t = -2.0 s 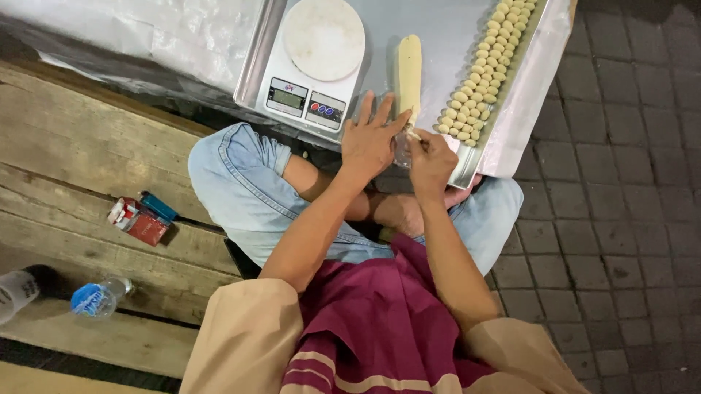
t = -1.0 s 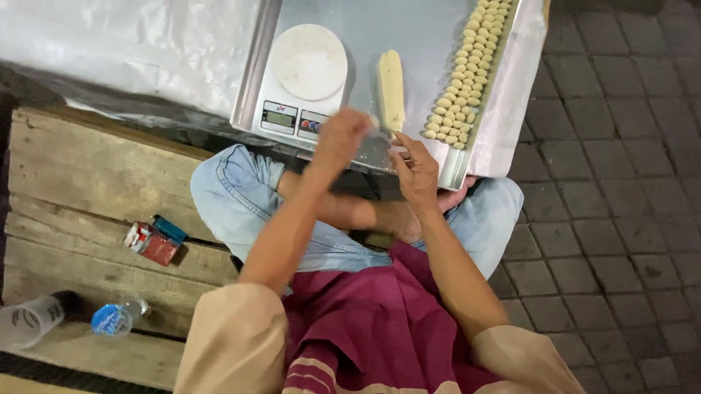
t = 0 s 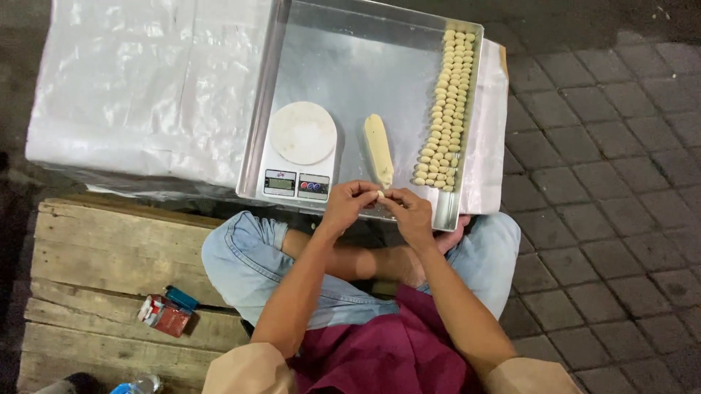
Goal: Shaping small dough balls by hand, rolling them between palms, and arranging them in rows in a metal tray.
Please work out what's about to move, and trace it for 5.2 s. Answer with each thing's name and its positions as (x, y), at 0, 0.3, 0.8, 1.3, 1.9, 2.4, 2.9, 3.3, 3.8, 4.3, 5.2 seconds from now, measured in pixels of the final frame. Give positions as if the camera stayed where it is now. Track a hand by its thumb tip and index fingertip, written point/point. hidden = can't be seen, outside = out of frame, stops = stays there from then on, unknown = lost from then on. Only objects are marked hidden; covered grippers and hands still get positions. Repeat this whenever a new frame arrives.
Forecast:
small pale yellow dough ball: (381, 195) (378, 196) (381, 194) (381, 205) (375, 219) hidden hidden hidden hidden hidden (417, 189)
left hand: (375, 194)/(378, 190) (375, 193)/(377, 194) (380, 200)/(378, 192) (377, 206)/(377, 201) (375, 223)/(370, 215) (379, 239)/(385, 219) (382, 235)/(379, 226) (377, 286)/(390, 232) (372, 234)/(394, 218) (379, 223)/(399, 225) (352, 222)/(365, 215)
right hand: (381, 201)/(386, 194) (379, 201)/(386, 193) (384, 198)/(383, 197) (383, 211)/(385, 201) (387, 231)/(389, 220) (400, 233)/(400, 203) (363, 292)/(370, 213) (378, 269)/(401, 207) (387, 238)/(399, 196) (402, 225)/(419, 174) (415, 192)/(421, 188)

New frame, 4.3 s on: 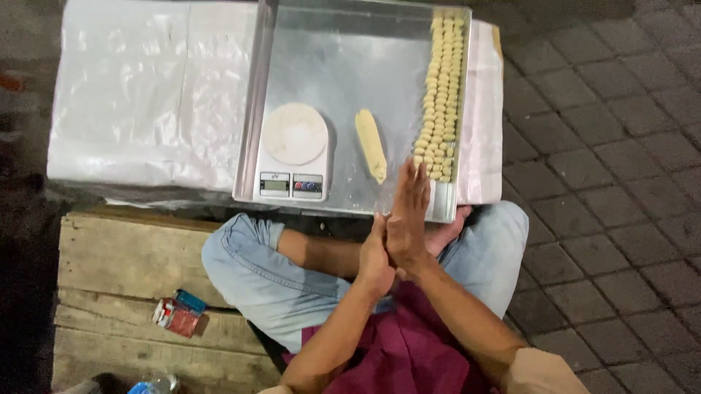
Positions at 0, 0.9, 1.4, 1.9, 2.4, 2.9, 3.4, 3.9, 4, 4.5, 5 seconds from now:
small pale yellow dough ball: hidden (414, 175) (418, 177) (420, 176) (441, 70) hidden hidden hidden hidden hidden hidden
left hand: (377, 211)/(398, 212) (350, 212)/(363, 204) (358, 208)/(363, 203) (381, 216)/(384, 209) (382, 212)/(382, 198) (383, 210)/(387, 200) (355, 206)/(352, 193) (267, 307)/(234, 312) (285, 307)/(250, 310) (273, 305)/(261, 301) (265, 306)/(267, 303)
right hand: (392, 211)/(409, 159) (413, 178)/(419, 173) (417, 186)/(420, 179) (416, 182)/(420, 179) (434, 74)/(436, 71) (423, 31)/(431, 29) (409, 119)/(413, 123) (398, 176)/(395, 169) stops

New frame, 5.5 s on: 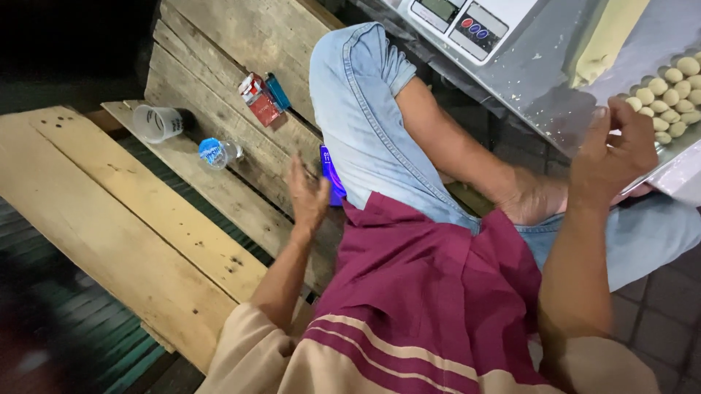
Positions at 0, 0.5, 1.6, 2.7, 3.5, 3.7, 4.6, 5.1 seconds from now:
small pale yellow dough ball: hidden hidden (569, 94) (573, 121) (586, 134) (580, 133) (570, 123) (572, 145)
left hand: (325, 178)/(296, 150) (423, 120)/(443, 89) (536, 121)/(569, 92) (565, 127)/(588, 107) (570, 103)/(566, 106) (567, 114)/(572, 107) (550, 66)/(546, 64) (569, 139)/(563, 141)
right hand: (600, 115)/(606, 104) (547, 102)/(607, 68) (563, 99)/(577, 97) (562, 123)/(572, 119) (587, 137)/(597, 135) (579, 136)/(590, 132) (566, 136)/(575, 130) (568, 150)/(583, 142)

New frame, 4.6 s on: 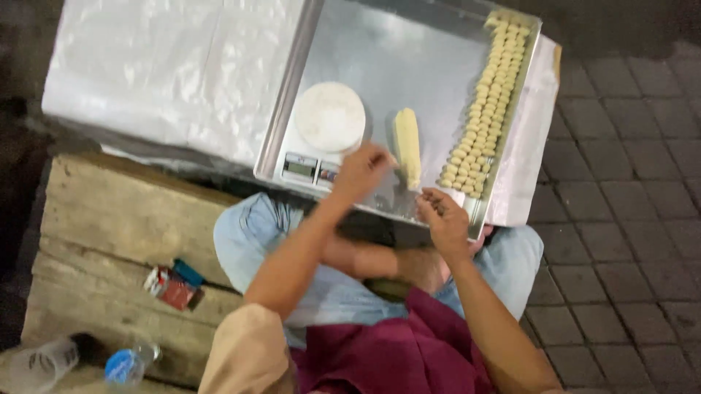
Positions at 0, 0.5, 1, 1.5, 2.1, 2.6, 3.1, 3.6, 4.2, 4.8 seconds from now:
small pale yellow dough ball: (419, 193) (429, 206) (440, 210) (436, 189) (438, 191) hidden hidden hidden hidden hidden
left hand: (386, 164)/(384, 163) (425, 202)/(424, 203) (436, 213)/(439, 204) (435, 194)/(434, 188) (434, 181)/(438, 189) (426, 202)/(449, 194) (387, 224)/(409, 179) (373, 194)/(396, 188) (400, 169)/(406, 160) (391, 173)/(407, 189)
right hand: (421, 203)/(425, 195) (427, 211)/(433, 202) (442, 216)/(444, 213) (442, 197)/(445, 193) (437, 195)/(440, 192) (439, 179)/(461, 145) (389, 198)/(414, 145) (380, 201)/(407, 144) (391, 172)/(419, 133) (397, 172)/(421, 136)

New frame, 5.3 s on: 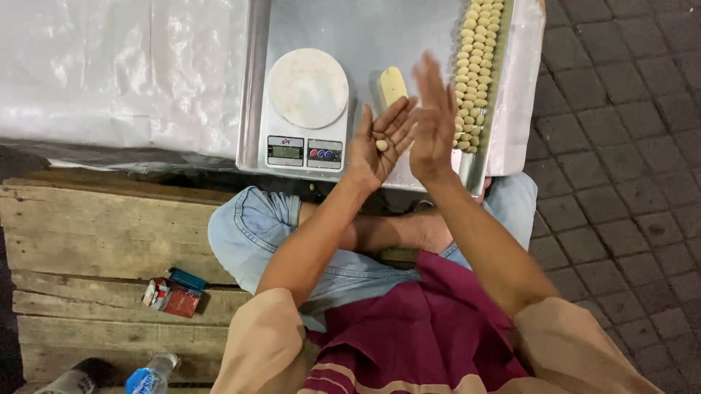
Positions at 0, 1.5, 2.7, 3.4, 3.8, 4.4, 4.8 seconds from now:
small pale yellow dough ball: (381, 144) (412, 118) hidden hidden hidden hidden hidden
small pale yellow dough ball: hidden hidden hidden hidden hidden (423, 148) (405, 141)
left hand: (364, 107)/(403, 102) (406, 121)/(406, 118) (394, 107)/(396, 99) (398, 150)/(421, 123) (397, 142)/(415, 126) (420, 154)/(425, 140) (396, 134)/(391, 135)
right hand: (418, 109)/(415, 72) (414, 133)/(414, 115) outside (418, 144)/(421, 134) (419, 144)/(416, 148) (422, 148)/(428, 140) (414, 154)/(411, 146)

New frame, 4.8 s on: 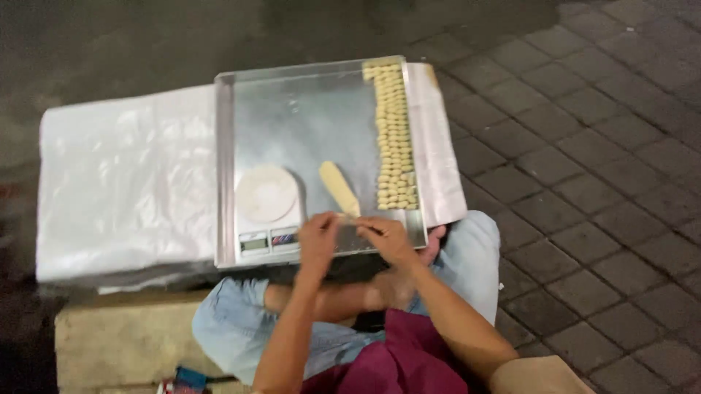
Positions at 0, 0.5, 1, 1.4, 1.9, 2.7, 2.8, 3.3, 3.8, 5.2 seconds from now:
small pale yellow dough ball: (348, 220) (362, 224) (363, 225) (363, 220) (364, 219) (363, 222) (361, 226) (362, 220) (364, 217) hidden
left hand: (337, 217)/(335, 218) (307, 207)/(309, 205) (359, 226)/(358, 221) (360, 226)/(359, 221) (359, 223)/(358, 220) (360, 223)/(361, 223) (358, 224)/(360, 224) (361, 224)/(360, 216) (364, 226)/(362, 213) (336, 241)/(367, 221)
right hand: (360, 228)/(356, 223) (362, 232)/(363, 221) (365, 228)/(365, 221) (366, 224)/(366, 219) (368, 221)/(371, 217) (367, 227)/(367, 218) (365, 228)/(365, 219) (368, 221)/(370, 220) (370, 219)/(373, 217) (345, 264)/(343, 195)

